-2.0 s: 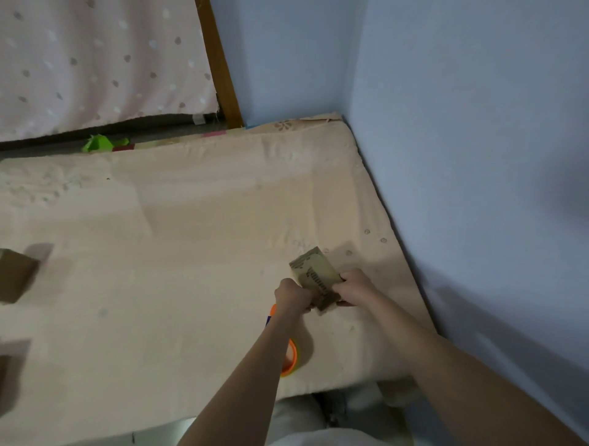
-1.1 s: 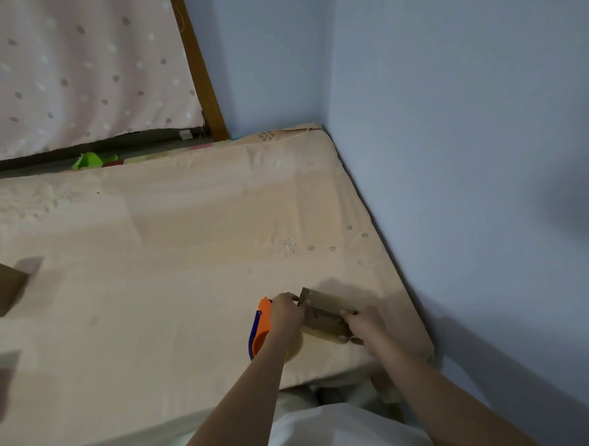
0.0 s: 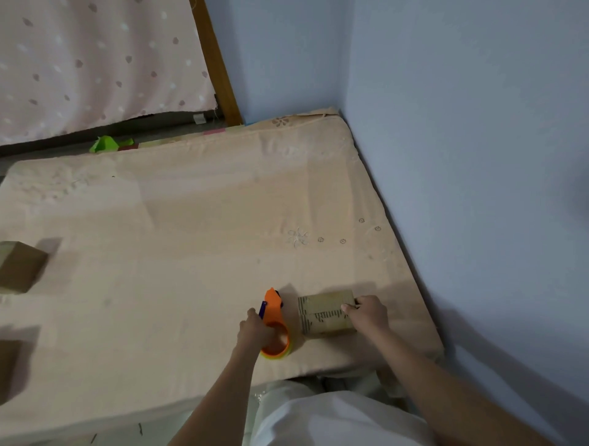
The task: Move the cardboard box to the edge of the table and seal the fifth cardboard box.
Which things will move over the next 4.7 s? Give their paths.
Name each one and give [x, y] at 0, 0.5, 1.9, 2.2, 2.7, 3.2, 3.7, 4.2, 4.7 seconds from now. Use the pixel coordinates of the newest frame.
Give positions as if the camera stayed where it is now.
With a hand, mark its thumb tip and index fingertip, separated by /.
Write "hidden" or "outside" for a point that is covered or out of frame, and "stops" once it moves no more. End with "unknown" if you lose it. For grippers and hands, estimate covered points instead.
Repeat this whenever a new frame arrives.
small printed cardboard box: [328, 314] [326, 314] [330, 329] stops
orange tape dispenser with yellow tape roll: [274, 325] [270, 296] [306, 307] [306, 312] [303, 321] [308, 322] [304, 319] [301, 323] [294, 323]
left hand: [270, 329]/[257, 320] [252, 303]/[251, 293] [293, 294]/[305, 277] [299, 296]/[308, 291] [296, 307]/[309, 291] [297, 308]/[310, 301] [295, 305]/[306, 305] [294, 306]/[307, 315] [290, 303]/[304, 310]
right hand: [345, 304]/[348, 310] [343, 303]/[353, 307] [336, 275]/[337, 272] [312, 294]/[311, 270] [311, 308]/[309, 271] [315, 297]/[314, 277] [318, 293]/[314, 283] [317, 292]/[315, 293] [314, 293]/[312, 288]

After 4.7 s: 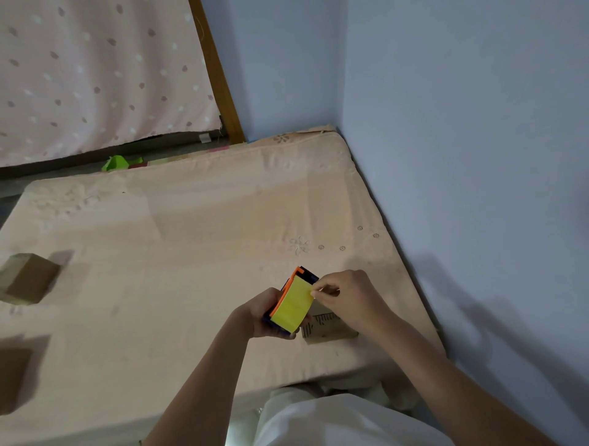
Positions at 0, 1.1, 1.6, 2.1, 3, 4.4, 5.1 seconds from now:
left hand: [291, 303]/[305, 311] [296, 308]/[306, 317] [296, 309]/[304, 320] [295, 312]/[306, 323] [293, 310]/[303, 326] [294, 306]/[299, 321] [276, 301]/[284, 301]
right hand: [314, 289]/[311, 286] [317, 295]/[321, 295] [310, 292]/[313, 293] [320, 293]/[321, 299] [307, 286]/[309, 288] [318, 275]/[319, 275] [328, 285]/[315, 285]

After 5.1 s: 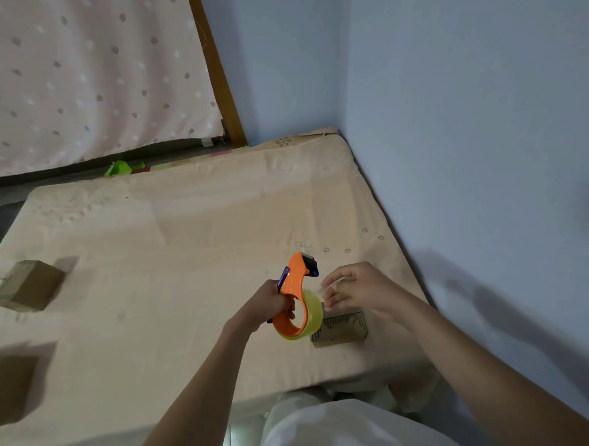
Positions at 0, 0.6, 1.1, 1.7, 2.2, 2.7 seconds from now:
orange tape dispenser with yellow tape roll: [297, 299] [299, 294] [302, 287] [293, 302] [292, 313] [293, 316]
left hand: [284, 306]/[292, 305] [282, 297]/[292, 289] [297, 299]/[294, 278] [283, 304]/[290, 304] [288, 320]/[293, 315] [292, 322]/[297, 317]
right hand: [337, 289]/[324, 289] [328, 292]/[335, 294] [330, 297]/[336, 294] [337, 285]/[325, 279] [338, 303]/[323, 285] [328, 294]/[322, 286]

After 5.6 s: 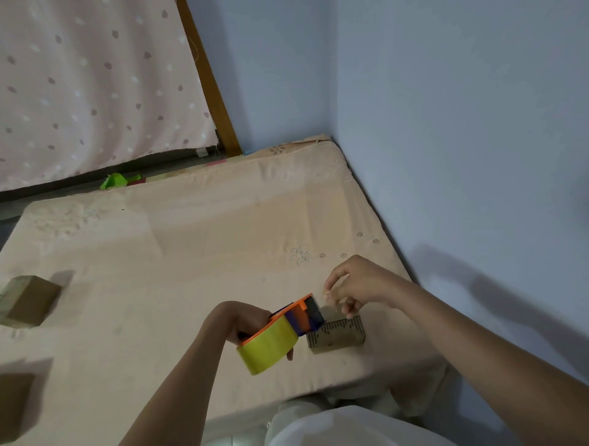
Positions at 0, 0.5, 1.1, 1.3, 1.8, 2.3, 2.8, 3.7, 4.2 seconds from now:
orange tape dispenser with yellow tape roll: [279, 335] [279, 333] [286, 310] [290, 303] [301, 304] [304, 312] [297, 318] [302, 325] [302, 326]
left hand: [289, 340]/[292, 353] [286, 340]/[287, 346] [271, 305]/[282, 301] [272, 302]/[281, 289] [295, 310]/[287, 284] [292, 322]/[287, 293] [292, 327]/[281, 301] [286, 335]/[285, 305] [287, 338]/[287, 306]
right hand: [327, 296]/[326, 292] [326, 298]/[325, 298] [327, 281]/[335, 283] [331, 292]/[341, 280] [333, 302]/[334, 299] [339, 304]/[339, 302] [359, 308]/[362, 308] [365, 312]/[367, 316] [361, 311]/[367, 315]

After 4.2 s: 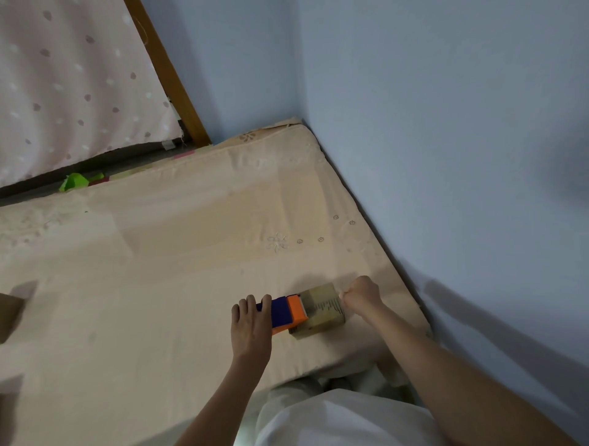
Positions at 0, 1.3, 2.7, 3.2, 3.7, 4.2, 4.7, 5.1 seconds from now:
small printed cardboard box: [319, 310] [318, 309] [310, 311] [312, 308] [308, 309] [312, 308] stops
orange tape dispenser with yellow tape roll: [282, 314] [283, 315] [257, 321] [265, 321] [264, 323] [264, 322] [257, 325] [249, 329]
left hand: [268, 327]/[265, 296] [267, 330]/[265, 298] [240, 341]/[243, 307] [247, 342]/[249, 308] [248, 341]/[249, 307] [247, 343]/[249, 309] [234, 358]/[240, 320] [228, 357]/[232, 322]
right hand: [340, 293]/[346, 296] [342, 294]/[340, 306] [319, 305]/[334, 297] [295, 308]/[305, 306] [306, 306]/[311, 302] [307, 333]/[301, 302] [311, 322]/[298, 298] [310, 324]/[298, 300]

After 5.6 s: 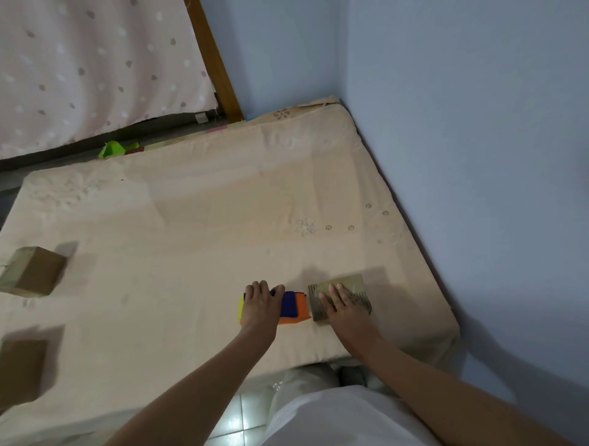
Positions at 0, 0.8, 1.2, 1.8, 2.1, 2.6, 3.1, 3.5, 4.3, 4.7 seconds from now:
left hand: [260, 320]/[269, 291] [261, 309]/[261, 305] [308, 297]/[308, 300] [305, 300]/[313, 300] [315, 287]/[306, 292] [328, 303]/[312, 300] [336, 287]/[315, 301] [318, 291]/[315, 304] [321, 292]/[315, 309] [313, 291]/[311, 298]
right hand: [349, 343]/[336, 315] [333, 336]/[327, 303] [338, 310]/[321, 286] [339, 309]/[321, 287] [351, 281]/[355, 263] [357, 297]/[356, 298] [345, 285]/[364, 292] [366, 283]/[372, 297] [350, 286]/[370, 296] [351, 280]/[358, 269]

